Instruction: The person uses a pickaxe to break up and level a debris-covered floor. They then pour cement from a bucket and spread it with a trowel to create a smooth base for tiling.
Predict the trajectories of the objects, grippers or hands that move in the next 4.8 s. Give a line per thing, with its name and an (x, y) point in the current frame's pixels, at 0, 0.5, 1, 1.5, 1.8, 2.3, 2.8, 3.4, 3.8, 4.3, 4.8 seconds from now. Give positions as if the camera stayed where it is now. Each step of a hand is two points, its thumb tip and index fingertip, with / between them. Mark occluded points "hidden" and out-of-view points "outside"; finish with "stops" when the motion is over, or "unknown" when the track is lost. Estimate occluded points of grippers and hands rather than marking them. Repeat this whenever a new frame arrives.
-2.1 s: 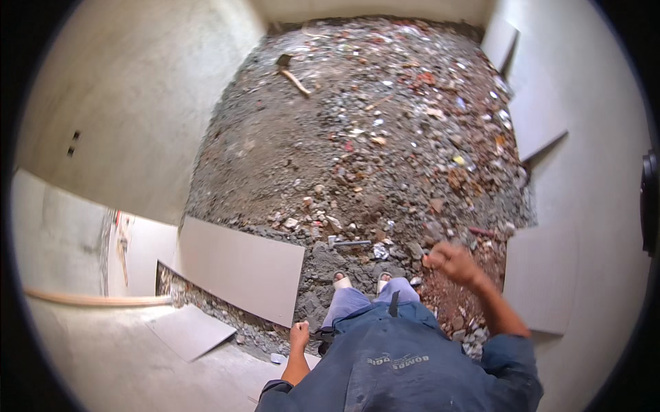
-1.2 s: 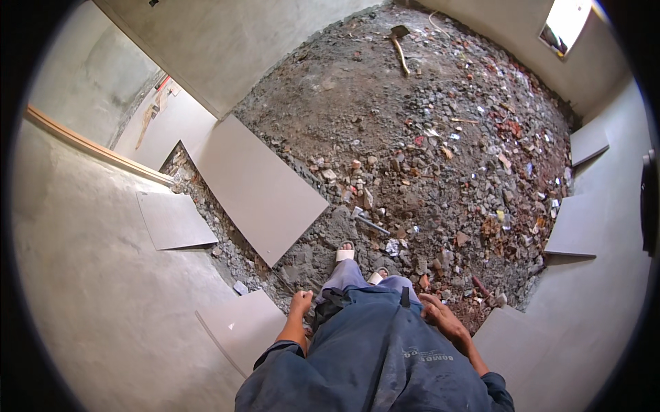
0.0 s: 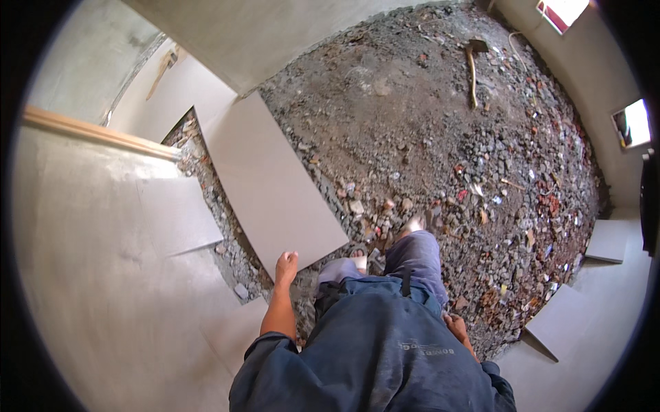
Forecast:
wooden-handled hoe (pickaxe): (472, 74) (472, 74) (472, 74) (472, 74) (474, 70) (477, 52) (398, 29) (393, 64) (366, 54) (360, 44) (353, 42)
left hand: (295, 253)/(292, 256) (365, 232)/(360, 238) (381, 107)/(377, 116) (430, 79)/(421, 77) (435, 75)/(427, 72) (444, 80)/(436, 80) (432, 63)/(425, 68) (437, 90)/(433, 98) (411, 74)/(413, 82) (406, 71)/(407, 79) (396, 61)/(398, 68)
right hand: (445, 317)/(448, 319) (505, 149)/(507, 156) (492, 115)/(495, 122) (476, 98)/(482, 99) (475, 90)/(481, 90) (484, 64)/(490, 70) (405, 45)/(406, 49) (405, 83)/(411, 84) (372, 65)/(377, 63) (366, 54)/(370, 54) (360, 53)/(364, 51)

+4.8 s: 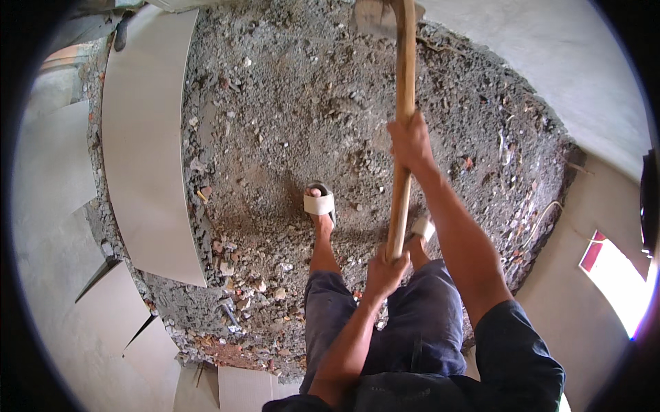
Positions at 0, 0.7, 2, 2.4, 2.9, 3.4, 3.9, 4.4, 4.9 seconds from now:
wooden-handled hoe (pickaxe): (405, 108) (397, 162) (444, 146) (396, 230) (414, 203) (418, 211) (408, 224) (382, 184) (364, 185)
large pale stone chunk: hidden hidden hidden hidden hidden hidden (370, 187) (358, 221) (358, 221)
left hand: (409, 254)/(398, 256) (417, 278)/(409, 282) (432, 261)/(420, 263) (393, 342)/(387, 339) (400, 310)/(388, 311) (389, 315)/(378, 313) (400, 327)/(387, 326) (400, 299)/(392, 300) (406, 301)/(400, 302)
right hand: (392, 133)/(404, 129) (383, 185)/(387, 169) (429, 152)/(432, 160) (378, 253)/(387, 250) (394, 216)/(397, 220) (396, 218)/(396, 224) (388, 241)/(393, 241) (370, 205)/(380, 198) (366, 218)/(368, 212)

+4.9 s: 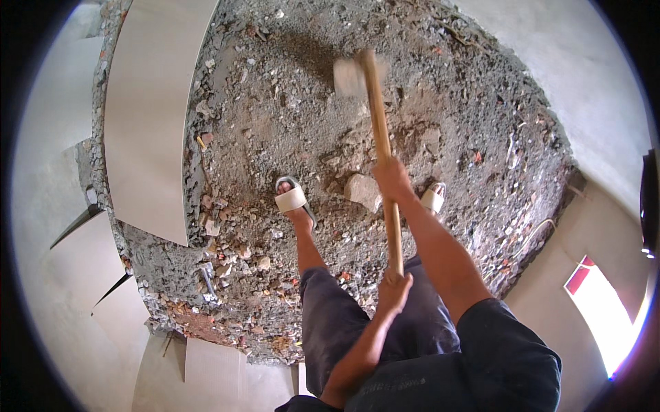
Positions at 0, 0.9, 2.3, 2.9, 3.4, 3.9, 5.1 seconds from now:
wooden-handled hoe (pickaxe): (383, 146) (383, 188) (433, 168) (423, 162) (419, 175) (433, 179) (391, 203)
large pale stone chunk: (363, 192) (363, 192) (361, 196) (368, 198) (480, 235) stops
left hand: (407, 280)/(399, 282) (413, 309)/(404, 305) (359, 192)/(336, 185) (361, 201)/(343, 191) (438, 264)/(431, 261) (417, 289)/(405, 290) (377, 327)/(364, 324)
right hand: (377, 183)/(380, 178) (387, 226)/(386, 217) (439, 199)/(444, 192) (421, 196)/(426, 196) (418, 196)/(422, 192) (424, 191)/(426, 196) (375, 220)/(384, 221)

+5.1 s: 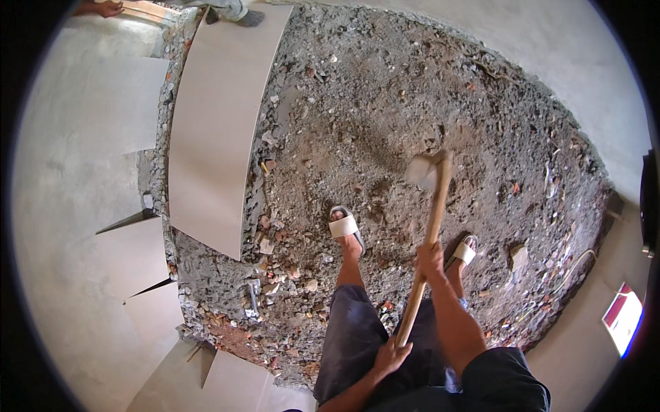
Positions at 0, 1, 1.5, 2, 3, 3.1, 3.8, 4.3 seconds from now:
wooden-handled hoe (pickaxe): (433, 229) (450, 272) (457, 269) (453, 301) (426, 330) (424, 333) (388, 352) (385, 355)
left hand: (411, 345)/(399, 342) (445, 357)/(434, 344) (340, 396)/(339, 393) (265, 387)/(264, 384) (238, 356)/(241, 354) (230, 352)/(233, 349) (218, 323)/(215, 322) (221, 333)/(222, 327)
right hand: (419, 245)/(427, 247) (437, 295)/(444, 286) (461, 298)/(464, 297) (461, 329)/(470, 319) (419, 355)/(422, 351) (417, 358)/(420, 354) (377, 369)/(379, 371) (383, 371)/(385, 371)

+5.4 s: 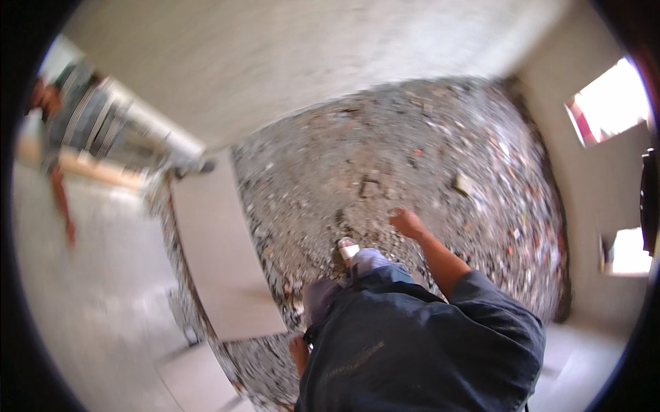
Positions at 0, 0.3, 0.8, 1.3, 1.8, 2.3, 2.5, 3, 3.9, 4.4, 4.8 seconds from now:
wooden-handled hoe (pickaxe): hidden hidden hidden hidden hidden hidden hidden (419, 298) (418, 294) (420, 286) (397, 254)
left hand: (309, 324)/(303, 322) (310, 321)/(310, 322) (340, 338)/(343, 339) (356, 373)/(360, 372) outside (406, 371)/(410, 367) (358, 399)/(360, 396) (304, 407)/(305, 405) (340, 392)/(338, 392) (312, 365)/(313, 364) (306, 365)/(307, 366)
right hand: (393, 222)/(396, 215) (421, 227)/(419, 223) (368, 188)/(369, 185) (362, 241)/(364, 240) (341, 270)/(346, 266) (346, 254)/(351, 251) (388, 268)/(389, 263) (422, 338)/(423, 336) (428, 313)/(426, 302) (431, 298)/(434, 295) (423, 263)/(422, 255)

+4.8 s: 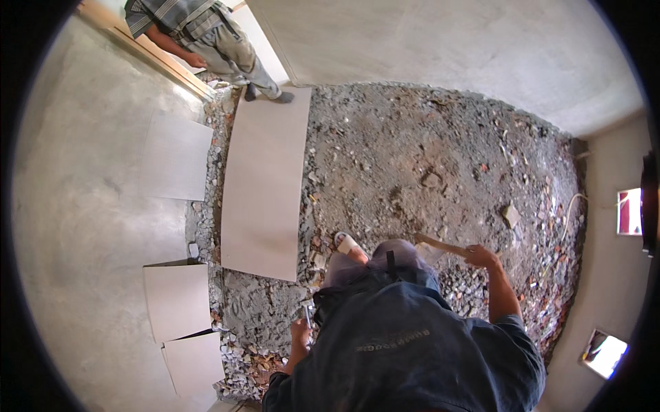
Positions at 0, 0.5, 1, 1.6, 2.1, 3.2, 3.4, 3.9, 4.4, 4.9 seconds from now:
wooden-handled hoe (pickaxe): (443, 245) (418, 144) (399, 120) (393, 122) stops
left hand: (308, 320)/(307, 322) (285, 282)/(285, 283) (400, 313)/(406, 315) (343, 339)/(346, 338) (357, 349)/(360, 348) (364, 342)/(362, 341) (347, 345)/(353, 345) (362, 378)/(359, 377) (390, 351)/(387, 349) outside
right hand: (466, 262)/(466, 255) (443, 154)/(442, 146) (419, 106)/(421, 104) (425, 110)/(428, 104) (422, 175)/(426, 174) (477, 228)/(475, 228) (475, 250)/(473, 250) (461, 294)/(461, 290) (481, 283)/(482, 276) (500, 283)/(501, 276)

